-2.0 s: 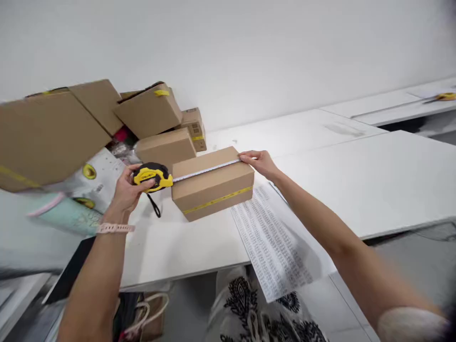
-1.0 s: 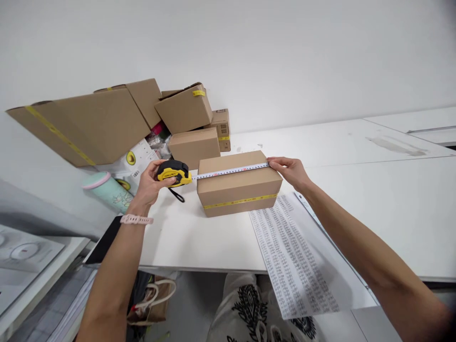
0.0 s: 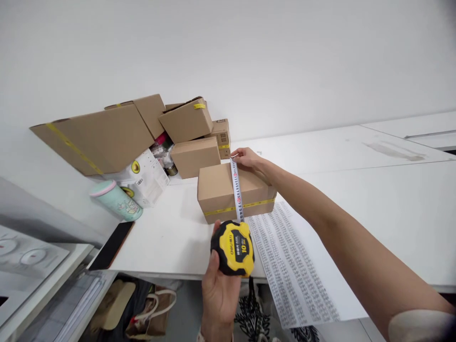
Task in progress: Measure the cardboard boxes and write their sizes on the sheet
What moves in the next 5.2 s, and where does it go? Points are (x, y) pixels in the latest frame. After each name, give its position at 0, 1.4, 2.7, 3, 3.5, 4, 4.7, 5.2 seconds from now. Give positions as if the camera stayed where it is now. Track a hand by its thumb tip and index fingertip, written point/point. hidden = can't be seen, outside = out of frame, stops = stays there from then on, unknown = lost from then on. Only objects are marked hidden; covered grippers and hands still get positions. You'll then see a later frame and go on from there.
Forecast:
yellow and black tape measure: (234, 248) (193, 242) (288, 270) (309, 286) (318, 291) (318, 294) (278, 264) (215, 186)
left hand: (212, 248)/(217, 229) (197, 253)/(186, 223) (301, 282)/(278, 233) (333, 317)/(288, 243) (352, 329)/(288, 246) (348, 339)/(289, 245) (313, 316)/(281, 221) (251, 200)/(233, 160)
right hand: (232, 162)/(231, 159) (280, 158)/(273, 164) (232, 158)/(234, 164) (234, 165)/(236, 168) (233, 165)/(235, 168) (233, 166)/(235, 168) (275, 105)/(273, 105) (314, 184)/(311, 185)

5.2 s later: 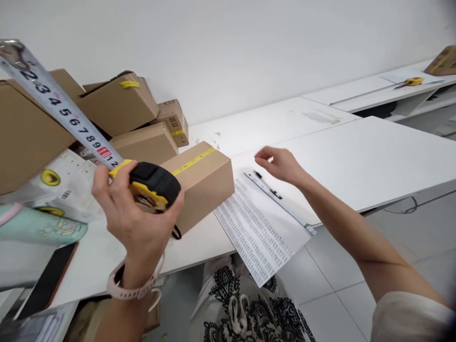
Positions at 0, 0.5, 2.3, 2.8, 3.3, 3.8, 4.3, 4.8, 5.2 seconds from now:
yellow and black tape measure: (146, 186) (156, 172) (156, 162) stops
black and white pen: (268, 185) (264, 180) (267, 170) (266, 173) (263, 176) stops
left hand: (183, 193)/(138, 155) (183, 178)/(152, 147) (221, 197)/(224, 186) (258, 237)/(257, 203) stops
right hand: (256, 160)/(255, 162) (266, 181)/(269, 182) (247, 179)/(255, 183) (244, 181)/(250, 184) (246, 184)/(253, 186) stops

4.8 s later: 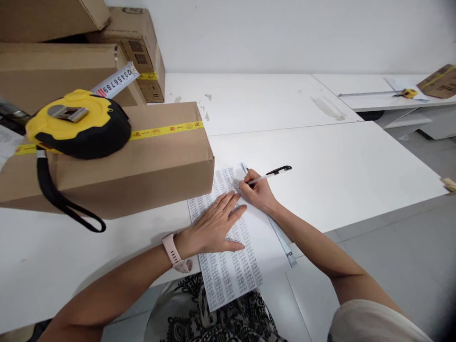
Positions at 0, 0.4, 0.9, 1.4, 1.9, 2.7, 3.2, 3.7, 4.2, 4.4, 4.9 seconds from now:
right hand: (240, 183)/(248, 186) (241, 182)/(248, 185) (241, 183)/(249, 185) (242, 182)/(251, 185) (242, 183)/(250, 184) (242, 182)/(250, 184) (243, 182)/(251, 183) (243, 182)/(251, 184) (263, 167)/(254, 164) (265, 169)/(253, 164) (269, 173)/(255, 159)

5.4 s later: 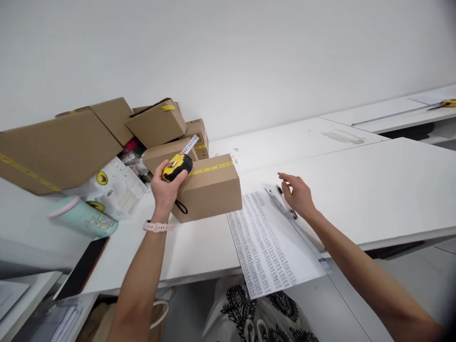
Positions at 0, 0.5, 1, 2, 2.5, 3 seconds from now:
yellow and black tape measure: (177, 168) (144, 201) (122, 238) (190, 200) (187, 202) (97, 274)
cardboard box with yellow tape stripe: (207, 187) (199, 188) (207, 219) (211, 222) stops
left hand: (184, 171)/(168, 161) (131, 206)/(142, 194) (106, 252)/(112, 217) (185, 194)/(187, 192) (181, 197)/(183, 194) (69, 271)/(92, 263)
right hand: (284, 183)/(277, 174) (227, 199)/(219, 181) (258, 231)/(248, 222) (236, 163)/(232, 166) (206, 169)/(212, 177) (207, 171)/(214, 180)

